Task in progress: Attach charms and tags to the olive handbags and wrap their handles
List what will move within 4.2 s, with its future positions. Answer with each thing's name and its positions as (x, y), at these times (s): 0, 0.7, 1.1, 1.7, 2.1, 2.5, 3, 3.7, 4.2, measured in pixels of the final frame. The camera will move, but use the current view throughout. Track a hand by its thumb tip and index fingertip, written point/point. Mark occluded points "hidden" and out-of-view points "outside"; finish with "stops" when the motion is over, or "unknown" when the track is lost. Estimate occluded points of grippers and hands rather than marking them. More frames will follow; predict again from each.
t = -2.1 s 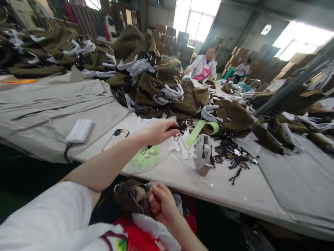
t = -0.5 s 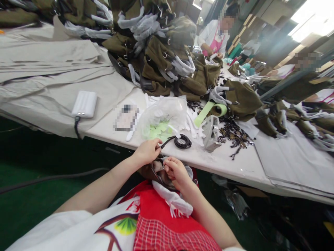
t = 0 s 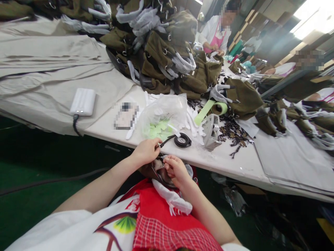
olive handbag with white-wrapped handles: (157, 172) (156, 172) (156, 172) (165, 173) (165, 173) (165, 173) (165, 173) (165, 173) (170, 171)
left hand: (159, 149)/(162, 144) (158, 149)/(162, 145) (158, 149)/(162, 144) (163, 145)/(163, 144) (169, 151)/(166, 144) (170, 159)/(169, 164) (170, 160)/(169, 166) (168, 161)/(166, 166) (167, 160)/(170, 150)
right hand: (165, 159)/(165, 162) (164, 159)/(164, 162) (164, 159)/(164, 162) (166, 152)/(169, 150) (165, 165)/(170, 158) (173, 164)/(171, 164) (171, 166)/(169, 166) (169, 165)/(167, 169) (179, 157)/(176, 149)

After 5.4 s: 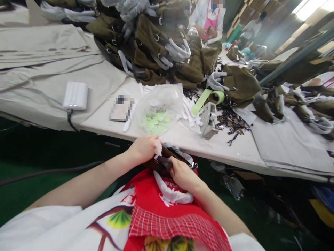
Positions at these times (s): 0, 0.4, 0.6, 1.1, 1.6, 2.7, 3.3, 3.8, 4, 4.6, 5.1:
olive handbag with white-wrapped handles: (163, 162) (155, 154) (148, 152) (154, 151) (156, 148) (156, 148) (150, 145) stops
dark braided charm with metal ring: hidden hidden hidden hidden hidden (236, 132) (200, 149) (196, 151) (194, 150) (185, 151) (188, 152)
left hand: (156, 147)/(159, 149) (148, 136)/(151, 138) (136, 130)/(136, 134) (139, 124)/(139, 121) (159, 138)/(158, 129) (172, 138)/(170, 130) (188, 157)/(189, 156) (186, 159)/(185, 160) (183, 157)/(183, 160) (183, 154)/(183, 155) (184, 147)/(194, 143)

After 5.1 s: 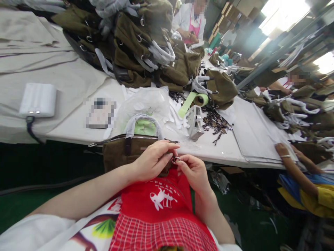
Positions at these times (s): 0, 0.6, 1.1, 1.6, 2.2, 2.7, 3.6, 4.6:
olive handbag with white-wrapped handles: (135, 153) (135, 153) (135, 153) (135, 153) (135, 153) (140, 158) (131, 157) (130, 161)
dark braided charm with metal ring: (175, 159) (182, 160) (177, 152) (177, 162) (171, 171) (170, 159) (163, 149) (160, 149)
left hand: (170, 154)/(180, 150) (179, 162)/(179, 165) (180, 157)/(178, 158) (180, 157)/(181, 157) (177, 156)/(175, 160) (166, 141)/(160, 142) (165, 142)/(160, 144) (160, 137)/(159, 139)
right hand: (177, 162)/(176, 165) (188, 157)/(185, 164) (187, 159)/(185, 156) (187, 158)/(180, 164) (181, 159)/(180, 168) (172, 155)/(170, 163) (163, 149)/(161, 154) (164, 151)/(164, 142)

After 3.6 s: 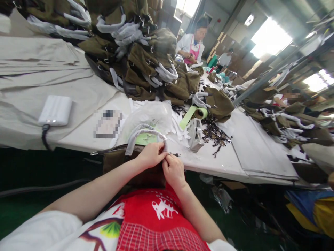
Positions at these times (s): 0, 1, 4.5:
dark braided charm with metal ring: (165, 159) (163, 159) (160, 152)
left hand: (167, 153)/(163, 154) (163, 148)/(161, 149) unknown
right hand: (166, 159)/(163, 164) (167, 162)/(167, 152) (261, 92)/(260, 91)

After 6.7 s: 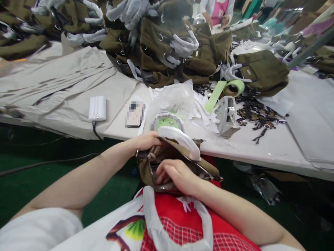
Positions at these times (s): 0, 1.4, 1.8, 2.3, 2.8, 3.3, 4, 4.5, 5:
olive handbag with white-wrapped handles: (172, 169) (171, 167) (168, 163) (170, 159) (169, 157) (162, 158) (167, 162) (167, 158) (167, 158)
small light green tag: hidden hidden hidden hidden (181, 117) (175, 158) (177, 156) (175, 156) (173, 158)
left hand: (169, 145)/(165, 147) (175, 144)/(175, 143) (170, 141)/(174, 139) (168, 144)/(175, 145) (168, 143)/(175, 143) (175, 144)/(176, 145) (171, 144)/(173, 136) (170, 153)/(173, 156) (169, 155)/(172, 159)
right hand: (163, 168)/(155, 173) (176, 157)/(172, 154) (173, 158)/(170, 155) (180, 110)/(178, 110) (182, 120)/(182, 118) (179, 149)/(180, 154) (176, 156)/(173, 156) (176, 158)/(171, 157) (174, 159)/(170, 159)

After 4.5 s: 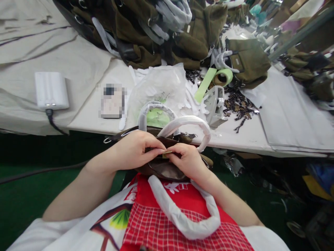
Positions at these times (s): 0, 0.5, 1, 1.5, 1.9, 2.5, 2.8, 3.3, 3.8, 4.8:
olive handbag with white-wrapped handles: (166, 164) (166, 164) (166, 164) (166, 164) (166, 164) (166, 164) (166, 164) (160, 161) (159, 162) (158, 163)
small light green tag: (167, 153) (165, 156) (165, 156) (164, 152) (164, 152) (164, 143) (159, 137) (169, 151) hidden hidden
left hand: (163, 152)/(166, 153) (161, 154)/(164, 157) (162, 151)/(162, 155) (160, 147)/(160, 151) (161, 147)/(162, 151) (162, 138)/(161, 143) (157, 132)/(156, 137) (163, 144)/(165, 134) (156, 141)/(155, 143) (157, 144)/(156, 145)
right hand: (168, 154)/(162, 154) (166, 156)/(162, 157) (164, 155)/(166, 160) (167, 148)/(163, 153) (167, 148)/(162, 153) (209, 119)/(206, 120) (214, 118)/(213, 119) (170, 148)/(167, 149) (164, 148)/(161, 148) (160, 150)/(160, 153)

